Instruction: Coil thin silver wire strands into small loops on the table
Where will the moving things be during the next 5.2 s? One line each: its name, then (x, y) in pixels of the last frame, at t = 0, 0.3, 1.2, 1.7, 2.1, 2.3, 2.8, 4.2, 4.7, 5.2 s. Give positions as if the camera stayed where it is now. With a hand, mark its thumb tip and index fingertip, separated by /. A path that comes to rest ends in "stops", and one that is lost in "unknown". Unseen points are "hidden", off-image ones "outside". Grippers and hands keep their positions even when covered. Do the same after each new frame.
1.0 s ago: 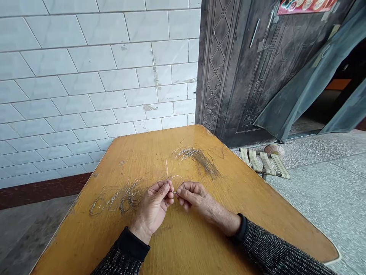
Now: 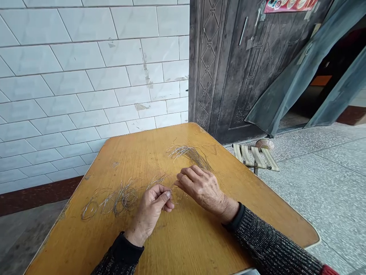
thin silver wire strand: (176, 191) (175, 191) (174, 188) (169, 188) (168, 185) (166, 186) (157, 193) hidden hidden hidden
thin silver wire strand: hidden hidden hidden hidden hidden hidden hidden hidden (190, 149) (197, 139)
left hand: (173, 192)/(170, 196) (172, 192)/(170, 196) (170, 191)/(167, 194) (164, 186)/(162, 187) (150, 178)/(150, 174) (135, 174)/(135, 172) (135, 175)/(136, 173) (163, 191)/(170, 190) stops
right hand: (176, 183)/(180, 180) (177, 181)/(187, 183) (183, 173)/(191, 178) (177, 181)/(181, 186) (174, 182)/(179, 187) (173, 183)/(179, 188) (164, 189)/(167, 196) (191, 148)/(191, 149) (193, 150)/(193, 151) (199, 138)/(199, 141)

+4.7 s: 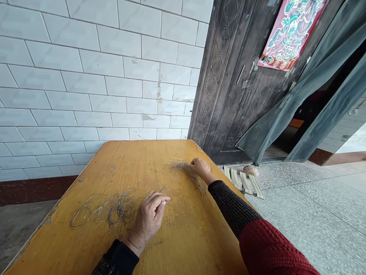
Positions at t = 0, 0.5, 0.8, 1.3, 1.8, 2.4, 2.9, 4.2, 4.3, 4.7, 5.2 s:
thin silver wire strand: (189, 165) (198, 156) (197, 164) (178, 188) (174, 198) (177, 191) (177, 193) (173, 195) (174, 196) (173, 197) (174, 201)
left hand: (165, 202)/(172, 203) (166, 202)/(171, 203) (161, 197)/(166, 196) (170, 197)/(172, 201) (163, 194)/(164, 193) (163, 194)/(163, 191) (168, 197)/(168, 193) (170, 204)/(173, 194) (169, 205)/(174, 196) (169, 207)/(175, 199) (170, 209)/(174, 207)
right hand: (193, 166)/(191, 167) (201, 156)/(200, 159) (200, 165)/(200, 169) (183, 189)/(179, 187) (178, 202)/(176, 204) (188, 191)/(183, 193) (191, 187)/(184, 194) (182, 201)/(175, 202) (181, 201)/(174, 201) (181, 200)/(175, 200) (180, 201)/(177, 203)

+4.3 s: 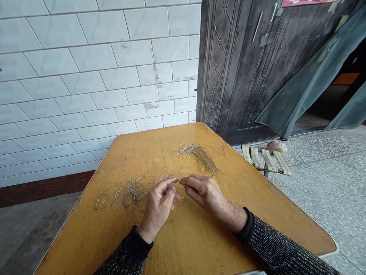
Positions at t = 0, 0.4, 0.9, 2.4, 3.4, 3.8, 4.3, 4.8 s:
thin silver wire strand: (178, 180) (178, 181) (179, 185) (181, 191) (180, 186) (182, 189) (183, 190) (178, 188)
left hand: (174, 189)/(179, 180) (174, 191)/(180, 183) (176, 193)/(180, 191) (181, 194)/(178, 194) (177, 190)/(174, 192) (182, 193)/(179, 196) (183, 193)/(179, 198) (177, 187)/(176, 186)

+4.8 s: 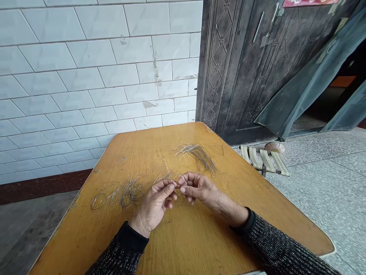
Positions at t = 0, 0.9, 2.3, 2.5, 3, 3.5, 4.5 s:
thin silver wire strand: (177, 188) (180, 188) (184, 188) (181, 188) (181, 189) (182, 188) (185, 190)
left hand: (176, 187)/(175, 186) (178, 187)/(179, 190) (181, 189)/(182, 192) (177, 185)/(181, 194) (178, 188)/(179, 192) stops
right hand: (180, 188)/(181, 186) (189, 179)/(183, 176) (187, 177)/(183, 175) (184, 183)/(181, 179) (182, 183)/(180, 173) (183, 181)/(184, 173) (190, 176)/(191, 170)

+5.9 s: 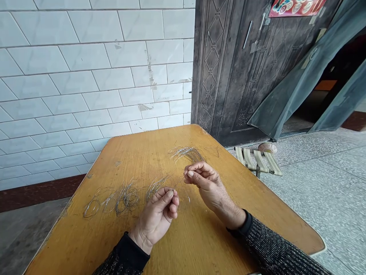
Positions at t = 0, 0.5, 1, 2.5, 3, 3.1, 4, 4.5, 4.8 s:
thin silver wire strand: (181, 191) (175, 186) (174, 184) (163, 190) hidden hidden hidden hidden hidden
left hand: (175, 194)/(174, 194) (168, 186)/(169, 185) (162, 182)/(167, 182) (145, 177)/(145, 175) (148, 177)/(148, 176) (149, 177)/(150, 176) (154, 179)/(156, 179) stops
right hand: (190, 173)/(191, 172) (180, 179)/(184, 186) (179, 180)/(184, 187) (170, 187)/(173, 194) (180, 180)/(183, 186) (191, 167)/(191, 172) (200, 158)/(201, 159) (202, 156)/(202, 159) (203, 151)/(204, 158)

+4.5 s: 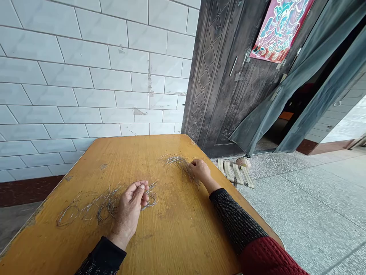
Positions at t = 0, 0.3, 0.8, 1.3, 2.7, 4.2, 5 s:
thin silver wire strand: (189, 164) (190, 161) (190, 164) (194, 167) (148, 168) (161, 181) (162, 189)
left hand: (147, 185)/(148, 184) (147, 186)/(149, 185) (148, 186)/(150, 186) (148, 187)/(151, 188) (148, 187)/(147, 188) (157, 192)/(156, 190) (158, 196)/(164, 190)
right hand: (191, 165)/(190, 168) (192, 160)/(192, 168) (193, 162)/(193, 168) (196, 166)/(198, 171) (189, 169)/(187, 163) (168, 187)/(166, 185) (171, 193)/(162, 193)

